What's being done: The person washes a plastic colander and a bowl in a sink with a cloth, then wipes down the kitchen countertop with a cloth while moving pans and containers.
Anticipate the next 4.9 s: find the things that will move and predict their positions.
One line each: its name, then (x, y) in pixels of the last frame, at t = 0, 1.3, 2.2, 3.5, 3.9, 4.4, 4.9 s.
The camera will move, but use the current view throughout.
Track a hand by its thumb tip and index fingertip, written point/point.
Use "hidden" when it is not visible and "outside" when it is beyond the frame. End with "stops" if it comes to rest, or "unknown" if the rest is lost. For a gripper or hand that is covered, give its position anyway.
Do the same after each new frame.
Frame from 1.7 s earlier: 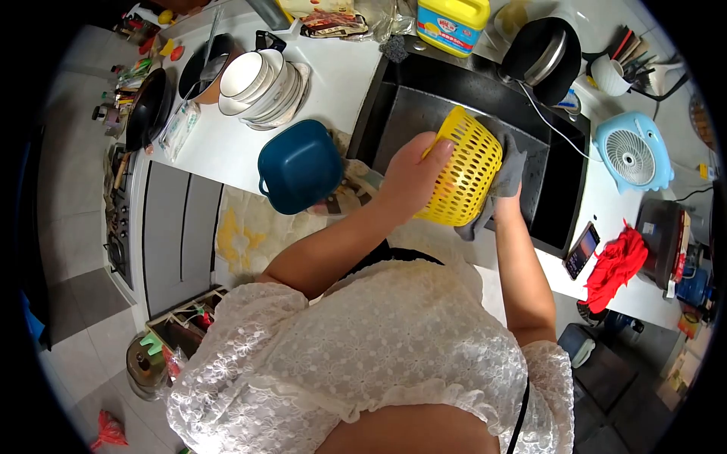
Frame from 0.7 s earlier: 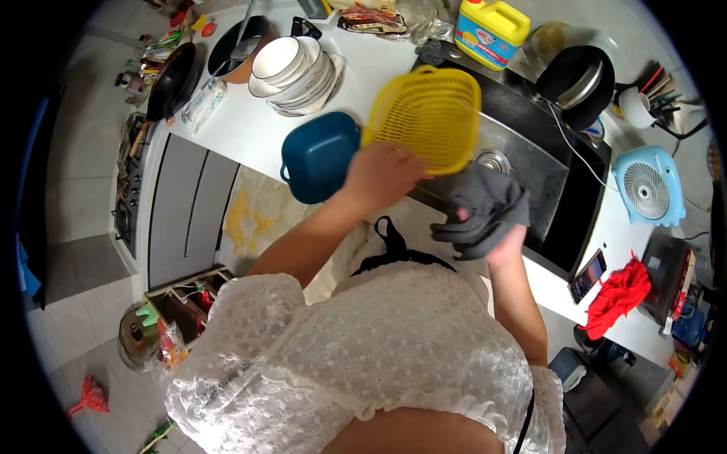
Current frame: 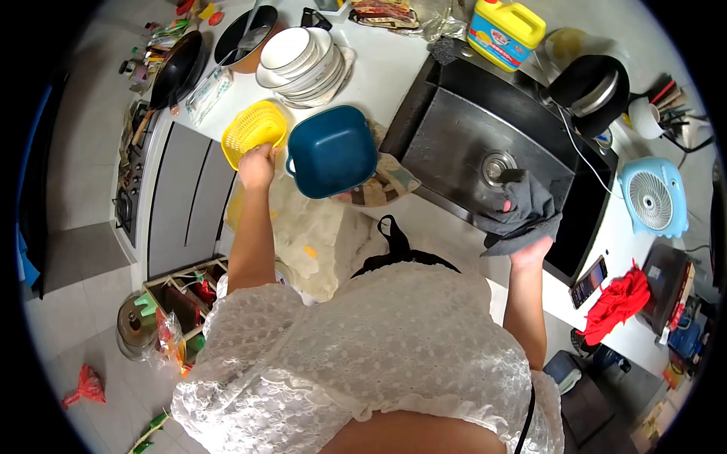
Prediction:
teal plastic basin: (332, 151) (497, 145) (492, 193) (538, 162) (525, 174) (553, 194) (536, 177)
dark gray dishcloth: (521, 213) (557, 234) (532, 168) (503, 228) (539, 222) (520, 234) (500, 246)
left hand: (277, 147)/(269, 148) (468, 137)/(475, 126) (498, 195)/(508, 185) (521, 205)/(523, 201) (510, 223)/(515, 217) (518, 248)/(530, 250) (497, 220)/(510, 223)
right hand: (553, 205)/(535, 180) (590, 237)/(580, 207) (501, 196)/(520, 175) (525, 196)/(515, 184) (549, 204)/(536, 184) (578, 182)/(564, 150) (543, 207)/(524, 185)

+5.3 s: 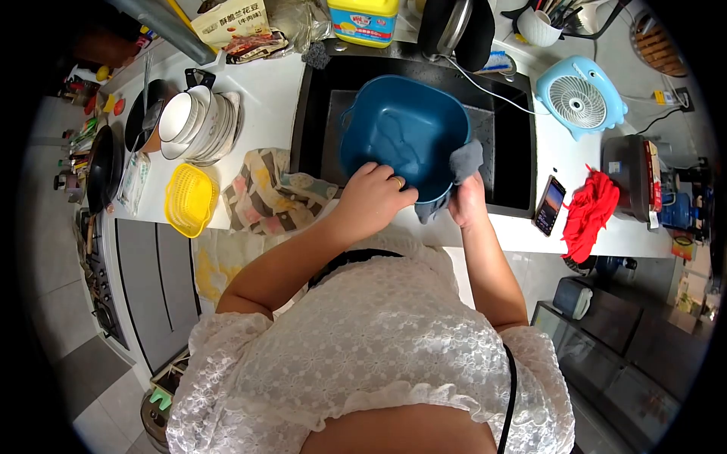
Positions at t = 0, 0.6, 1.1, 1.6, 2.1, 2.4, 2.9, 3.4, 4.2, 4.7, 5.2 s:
yellow plastic colander: (191, 199) (191, 199) (191, 199) (191, 199) (191, 199) (191, 199) (191, 199) (191, 199) (191, 199) (170, 212) (245, 200)
teal plastic basin: (406, 138) (402, 150) (431, 159) (428, 149) (409, 165) (404, 170) (413, 157) (376, 149) (270, 194) (277, 188) (277, 188)
dark gray dishcloth: (457, 173) (483, 161) (419, 161) (415, 127) (412, 180) (414, 136) (378, 187) (377, 177) (374, 181) (347, 127) (259, 120)
left hand: (396, 198)/(404, 195) (360, 164)/(362, 136) (392, 185)/(386, 130) (384, 180)/(381, 127) (372, 186)/(371, 130) (376, 189)/(372, 136) (367, 179)/(359, 138) (321, 178)/(318, 149) (212, 219)/(229, 221) (180, 238)/(189, 236) (233, 234)/(229, 243)
right hand: (457, 154)/(449, 145) (485, 150)/(480, 140) (391, 172)/(380, 161) (413, 157)/(413, 124) (425, 192)/(412, 185) (430, 157)/(422, 139) (378, 175)/(369, 166) (393, 190)/(380, 182) (386, 166)/(372, 156) (357, 111)/(348, 102) (271, 126)/(261, 118)

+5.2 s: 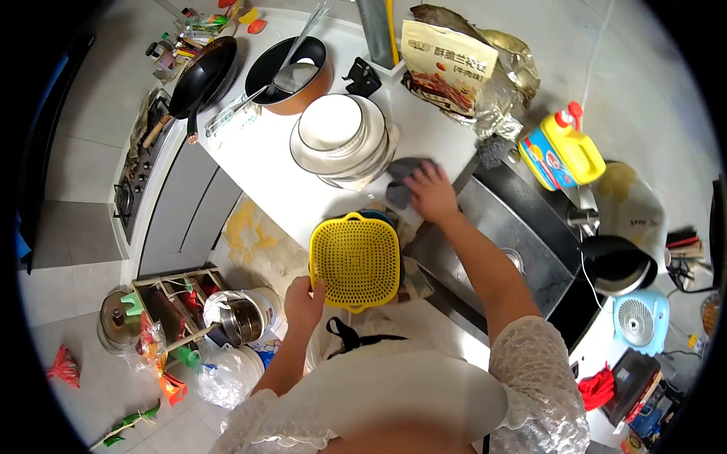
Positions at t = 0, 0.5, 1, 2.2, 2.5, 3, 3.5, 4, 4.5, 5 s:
yellow plastic colander: (354, 262) (360, 262) (430, 177) (438, 161) stops
teal plastic basin: (375, 218) (386, 216) (447, 130) (424, 177) stops
dark gray dishcloth: (406, 179) (408, 174) (530, 266) (580, 157) (585, 161) stops
patterned checkered towel: (413, 278) (413, 278) (413, 278) (379, 267) (388, 265) (459, 328) (497, 367) (443, 323) (502, 381) (466, 344)
left hand: (322, 281)/(312, 283) (323, 283)/(322, 270) (403, 203)/(406, 198) (364, 260)/(358, 233) (370, 259)/(372, 241) (427, 380)/(441, 381) (412, 345)/(426, 341) (405, 344)/(419, 340) (441, 376)/(453, 373) (370, 379)/(378, 373)
right hand: (412, 194)/(407, 176) (411, 185)/(408, 171) (541, 282)/(541, 271) (604, 148)/(611, 143) (426, 278)/(423, 268) (481, 335)/(466, 310) (487, 373)/(497, 350) (408, 328)/(416, 308) (484, 383)/(494, 370) (437, 350)/(433, 336)

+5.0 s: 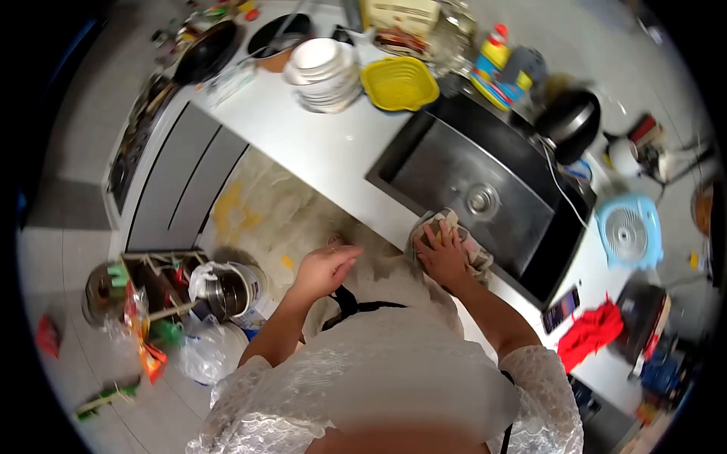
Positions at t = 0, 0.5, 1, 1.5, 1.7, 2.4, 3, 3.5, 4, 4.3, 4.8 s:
patterned checkered towel: (450, 243) (339, 172) (297, 139) (282, 120) (282, 117) (283, 118) (279, 82) (308, 41) (279, 26) (276, 35) (302, 43)
copper-colored pot with strainer and utensils: (281, 42) (281, 42) (281, 42) (281, 42) (280, 39) (290, 24) (271, 22) (222, 6) (204, 10) (218, 6) (260, 10)
left hand: (350, 258)/(357, 248) (229, 222)/(231, 213) (214, 150)/(218, 145) (253, 58)/(263, 69) (263, 53)/(272, 62) (268, 31)/(273, 38) (247, 29)/(249, 33) (192, 20)/(195, 22) (174, 28)/(176, 32) (187, 23)/(190, 24) (236, 19)/(239, 22)
right hand: (421, 253)/(415, 236) (321, 176)/(316, 163) (280, 138)/(276, 126) (264, 123)/(262, 114) (263, 120)/(262, 113) (271, 118)/(272, 109) (283, 66)/(293, 58) (311, 24)/(322, 19) (266, 22)/(271, 16) (252, 42)/(254, 35) (297, 40)/(305, 31)

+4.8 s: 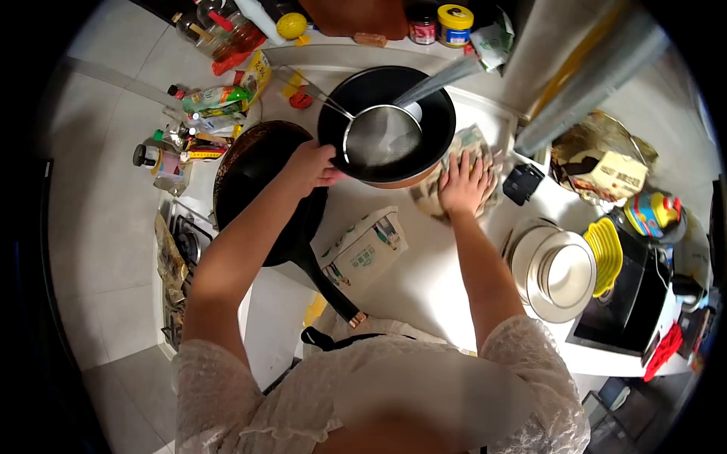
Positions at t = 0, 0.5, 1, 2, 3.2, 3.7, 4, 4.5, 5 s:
patterned checkered towel: (460, 176) (448, 284) (466, 304) (444, 301) (447, 305) (442, 304) (440, 302) (427, 304) (433, 295)
copper-colored pot with strainer and utensils: (386, 126) (440, 140) stops
white pack of wipes: (363, 250) (363, 250) (363, 250) (379, 246) (306, 275) (198, 277) (156, 244) (155, 168) (191, 162)
left hand: (334, 147)/(338, 149) (399, 148)/(400, 150) (365, 154)/(362, 137) (364, 282)/(363, 270) (269, 309)/(264, 266) (174, 300)/(165, 283) (148, 253)/(144, 249) (156, 172)/(154, 175) (186, 171)/(187, 168)
right hand: (447, 170)/(454, 151) (439, 291)/(445, 271) (455, 306)/(466, 285) (425, 322)/(423, 300) (423, 321)/(421, 301) (421, 322)/(420, 301) (422, 318)/(420, 298) (416, 309)/(420, 287) (420, 313)/(417, 283)

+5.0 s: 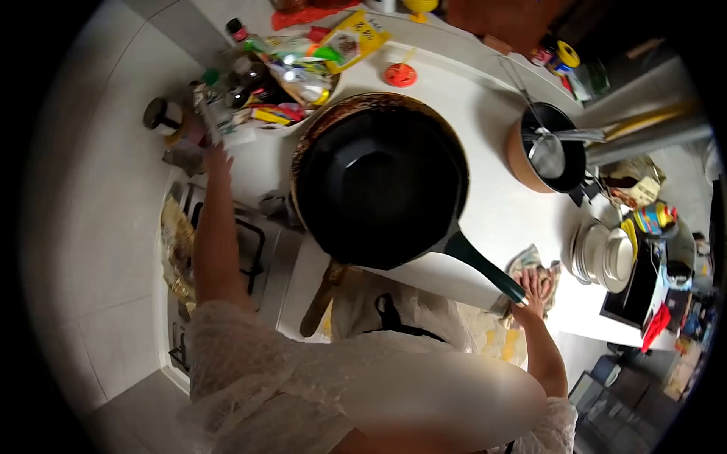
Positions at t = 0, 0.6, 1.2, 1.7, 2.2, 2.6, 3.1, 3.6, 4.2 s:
patterned checkered towel: (529, 284) (496, 212) (482, 186) (469, 275) (495, 273) (392, 239) (339, 203) (324, 213) (365, 226)
black wok with nested frying pan: (379, 182) (379, 182) (384, 180) (386, 178) (409, 167) (431, 157) stops
small light gray rag: (277, 208) (277, 208) (277, 208) (277, 208) (277, 208) (277, 208) (277, 208) (263, 191) (424, 186)
left hand: (223, 142)/(221, 139) (305, 292)/(296, 280) (368, 316)/(358, 306) (362, 310)/(356, 293) (384, 299)/(380, 283) (396, 281)/(391, 265) (356, 267)/(357, 254) (261, 199)/(257, 184) (401, 189)/(414, 165)
right hand: (516, 301)/(516, 275) (476, 199)/(466, 180) (464, 188)/(457, 169) (452, 285)/(451, 262) (487, 267)/(498, 246) (370, 262)/(369, 232) (331, 168)/(346, 148) (312, 225)/(304, 205) (361, 254)/(358, 238)

